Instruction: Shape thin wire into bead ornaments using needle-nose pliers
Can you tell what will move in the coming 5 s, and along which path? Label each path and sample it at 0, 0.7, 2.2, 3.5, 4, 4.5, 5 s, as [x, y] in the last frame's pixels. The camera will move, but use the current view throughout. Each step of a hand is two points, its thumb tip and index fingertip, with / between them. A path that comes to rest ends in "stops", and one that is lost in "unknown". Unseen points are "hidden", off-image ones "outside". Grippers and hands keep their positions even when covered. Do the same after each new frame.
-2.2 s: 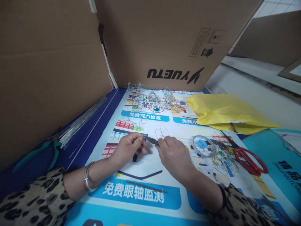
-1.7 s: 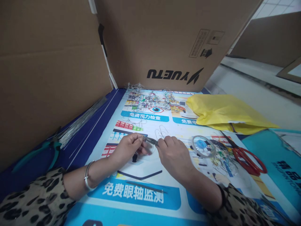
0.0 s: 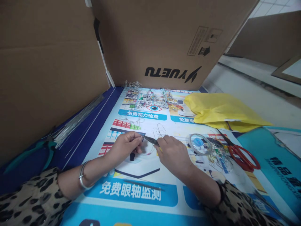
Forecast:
yellow-handled needle-nose pliers: [154, 142] [155, 142] [179, 144] [171, 145] [174, 143] [163, 141] [157, 141]
left hand: [144, 138]/[142, 143] [145, 138]/[143, 144] [141, 140]/[144, 141] [142, 141]/[144, 142] [142, 141]/[144, 143] [143, 136]/[147, 129] [142, 134]/[148, 132]
right hand: [157, 145]/[159, 144] [158, 147]/[160, 145] [181, 147]/[185, 146] [185, 151]/[182, 154] [186, 146]/[183, 149] [170, 144]/[169, 144] [161, 145]/[162, 143]

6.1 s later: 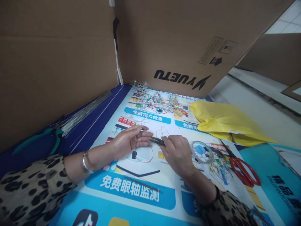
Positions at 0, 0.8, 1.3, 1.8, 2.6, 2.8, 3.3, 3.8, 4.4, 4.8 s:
small thin wire piece: [142, 132] [144, 134] [144, 134] [145, 135] [145, 134] [145, 135] [145, 135] [144, 135] [143, 136] [140, 141]
left hand: [141, 128]/[147, 129] [142, 130]/[149, 132] [143, 131]/[149, 132] [143, 131]/[149, 132] [144, 132]/[150, 133] stops
right hand: [161, 144]/[162, 139] [163, 144]/[162, 140] [164, 144]/[162, 140] [165, 144]/[162, 140] [165, 144]/[162, 141] [165, 144]/[162, 141] [164, 144]/[162, 143] [164, 145]/[162, 143] [164, 145]/[162, 144] [165, 146]/[164, 146]

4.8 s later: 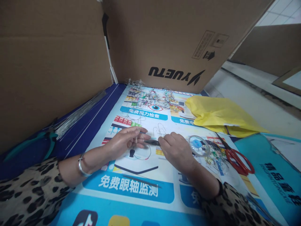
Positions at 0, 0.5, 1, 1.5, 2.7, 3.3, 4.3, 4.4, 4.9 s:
left hand: [141, 131]/[147, 131] [142, 132]/[147, 135] [144, 134]/[148, 138] [143, 134]/[147, 138] [143, 131]/[144, 136] [143, 132]/[144, 137] [144, 135]/[145, 139] [144, 135]/[145, 139] [142, 131]/[144, 134]
right hand: [162, 143]/[161, 143] [162, 146]/[162, 148] [159, 150]/[161, 150] [159, 149]/[159, 149] [161, 146]/[160, 148] [158, 147]/[160, 148] [157, 150]/[159, 151] [157, 150]/[159, 151] [158, 147]/[159, 147]

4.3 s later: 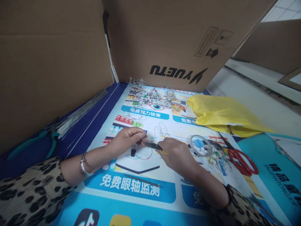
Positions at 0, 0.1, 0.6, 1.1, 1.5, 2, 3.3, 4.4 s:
yellow-handled needle-nose pliers: [158, 148] [158, 148] [158, 145] [157, 145] [157, 145] [157, 145] [151, 144] [151, 142]
left hand: [145, 134]/[146, 138] [145, 135]/[146, 139] [143, 130]/[146, 134] [142, 130]/[144, 135] [142, 129]/[143, 134] [142, 129]/[143, 134] [141, 125]/[143, 131] [145, 128]/[146, 134]
right hand: [158, 150]/[161, 151] [158, 150]/[161, 151] [159, 146]/[160, 147] [158, 147]/[159, 147] [159, 146]/[159, 146] [159, 147]/[159, 146] [157, 143]/[155, 140] [158, 141]/[155, 138]

